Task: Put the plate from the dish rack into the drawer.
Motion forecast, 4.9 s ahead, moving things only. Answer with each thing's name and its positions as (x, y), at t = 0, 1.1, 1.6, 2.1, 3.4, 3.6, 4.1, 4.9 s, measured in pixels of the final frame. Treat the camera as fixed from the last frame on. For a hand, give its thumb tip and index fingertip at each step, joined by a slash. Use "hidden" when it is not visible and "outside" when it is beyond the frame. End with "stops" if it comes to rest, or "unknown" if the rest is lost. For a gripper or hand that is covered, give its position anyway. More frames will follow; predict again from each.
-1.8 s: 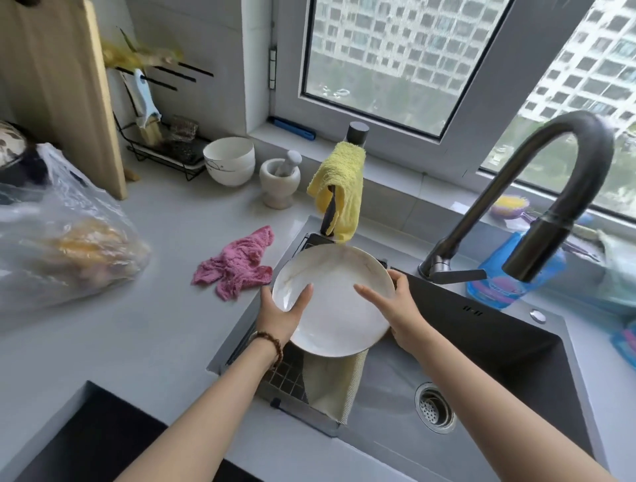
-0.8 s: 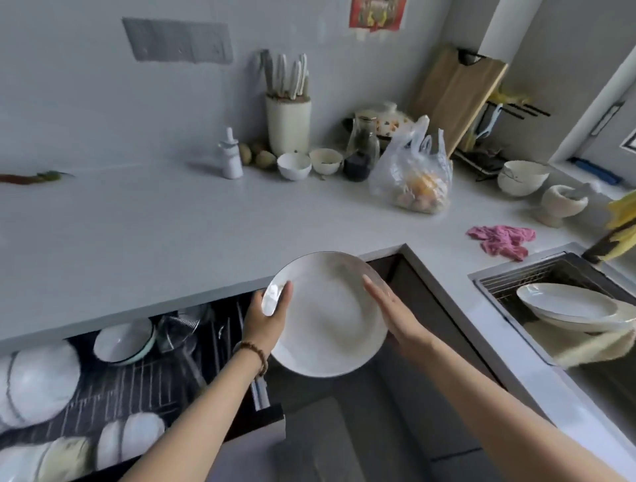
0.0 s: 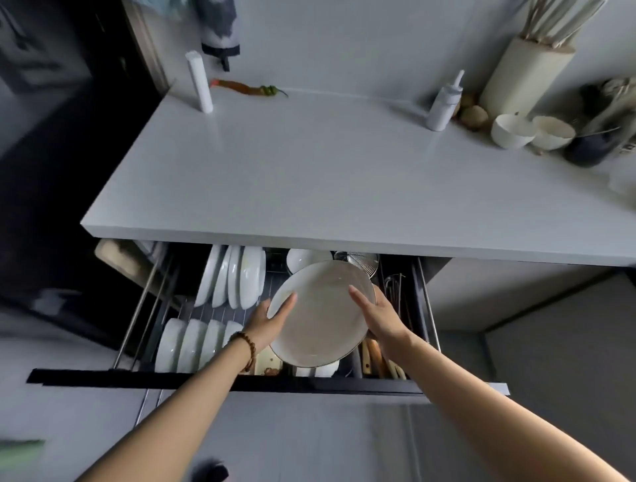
white plate with thin dark rim: (320, 313) (275, 289) (269, 285) (259, 277) (254, 272) (257, 273) stops
left hand: (297, 291)/(276, 297) (277, 287)/(277, 297) (276, 297)/(279, 292) (268, 287)/(273, 279) (241, 269)/(253, 273) (239, 271)/(249, 272) (306, 284)/(312, 275) outside
right hand: (348, 288)/(345, 280) (277, 272)/(295, 263) (269, 262)/(292, 258) (261, 256)/(278, 253) (255, 265)/(262, 255) (255, 268)/(265, 263) (347, 294)/(365, 277) outside

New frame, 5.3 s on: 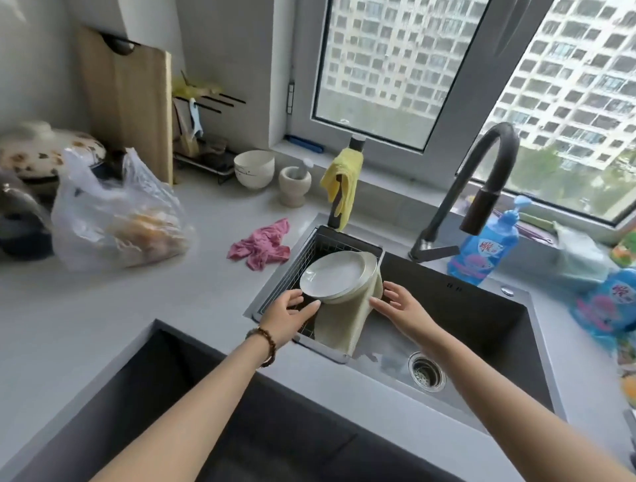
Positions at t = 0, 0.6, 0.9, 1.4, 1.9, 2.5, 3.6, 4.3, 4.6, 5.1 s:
white plate with marbled mark: (333, 274) (334, 270) (333, 272) (333, 274) (340, 253) (279, 305) hidden hidden hidden hidden
left hand: (319, 301)/(304, 288) (326, 280)/(295, 282) (328, 280)/(312, 283) (331, 273)/(311, 284) (330, 253)/(316, 263) (265, 308)/(235, 293) unknown
right hand: (367, 299)/(379, 282) (344, 260)/(356, 246) (341, 259)/(351, 245) (345, 261)/(357, 249) (350, 237)/(365, 227) (300, 295)/(320, 263) unknown

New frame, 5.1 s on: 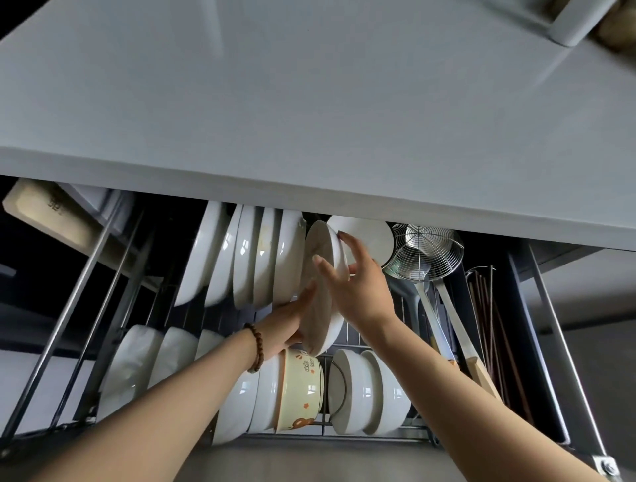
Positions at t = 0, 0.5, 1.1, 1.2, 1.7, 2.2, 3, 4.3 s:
white plate with marbled mark: (324, 287) (318, 283) (308, 269) (310, 267) (308, 260) (307, 258) stops
large white plate: (201, 252) (201, 252) (201, 252) (201, 252) (201, 252) (201, 252) (194, 243) (179, 250)
left hand: (320, 282)/(321, 297) (322, 329)/(328, 310) (308, 271)/(310, 252) (311, 267)/(317, 250) (310, 259)/(318, 242) (285, 263)/(290, 249) (207, 263)/(172, 285) (179, 245)/(170, 274)
right hand: (315, 254)/(336, 230) (302, 245)/(330, 223) (323, 254)/(307, 257) (322, 252)/(304, 256) (307, 237)/(310, 235) (300, 249)/(319, 231) (208, 265)/(201, 240) (207, 263)/(205, 242)

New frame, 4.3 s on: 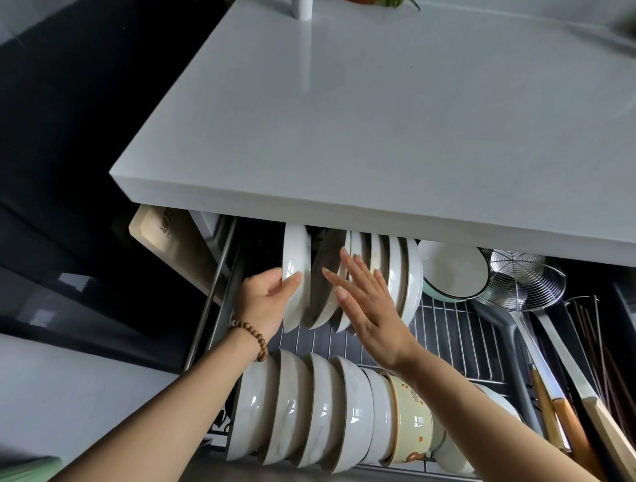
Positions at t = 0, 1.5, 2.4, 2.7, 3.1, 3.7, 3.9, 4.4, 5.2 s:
left hand: (304, 270)/(284, 296) (299, 278)/(285, 296) (397, 317)/(385, 300) outside/(631, 320) unknown
right hand: (342, 289)/(322, 267) (337, 289)/(325, 260) (491, 364)/(471, 312) outside unknown

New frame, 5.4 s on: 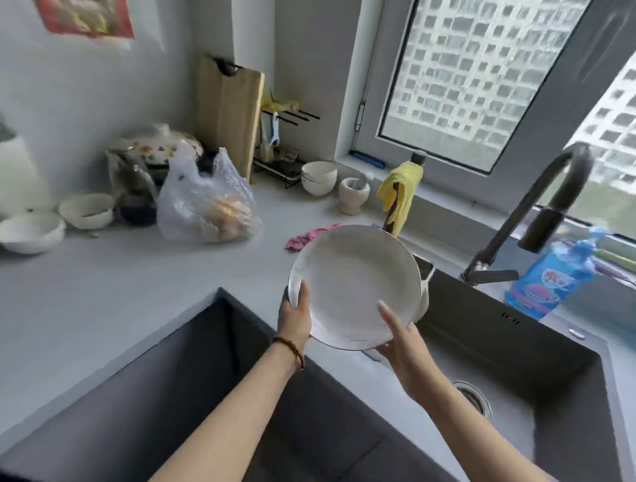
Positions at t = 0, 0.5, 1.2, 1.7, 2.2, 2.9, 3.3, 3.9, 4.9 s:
white deep plate with brown rim: (355, 287) outside hidden hidden hidden hidden hidden hidden hidden
left hand: (306, 278)/(303, 280) outside unknown
right hand: (377, 304)/(374, 291) outside unknown

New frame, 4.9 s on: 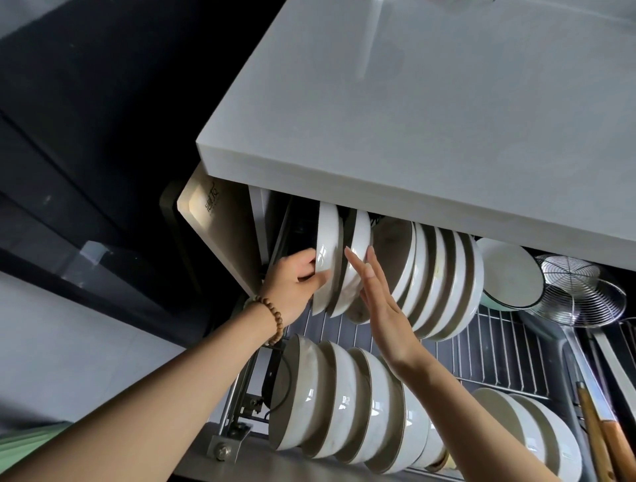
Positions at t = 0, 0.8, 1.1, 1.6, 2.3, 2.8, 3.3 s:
white deep plate with brown rim: (327, 256) (333, 257) (336, 257) (374, 269) (374, 269) (374, 269) hidden
pull-out dish drawer with wire rack: (472, 363) (472, 363) (472, 363) (472, 363) (469, 361) (461, 303) (466, 268)
left hand: (333, 269)/(324, 268) (341, 272)/(329, 263) (336, 274)/(326, 263) (363, 341)/(343, 285) (415, 440)/(393, 337) (421, 279)/(400, 198) (427, 224)/(396, 164)
right hand: (364, 266)/(344, 243) (367, 269)/(348, 243) (367, 267)/(348, 243) (385, 364)/(374, 301) (477, 464)/(495, 372) (465, 306)/(494, 241) (435, 281)/(502, 192)

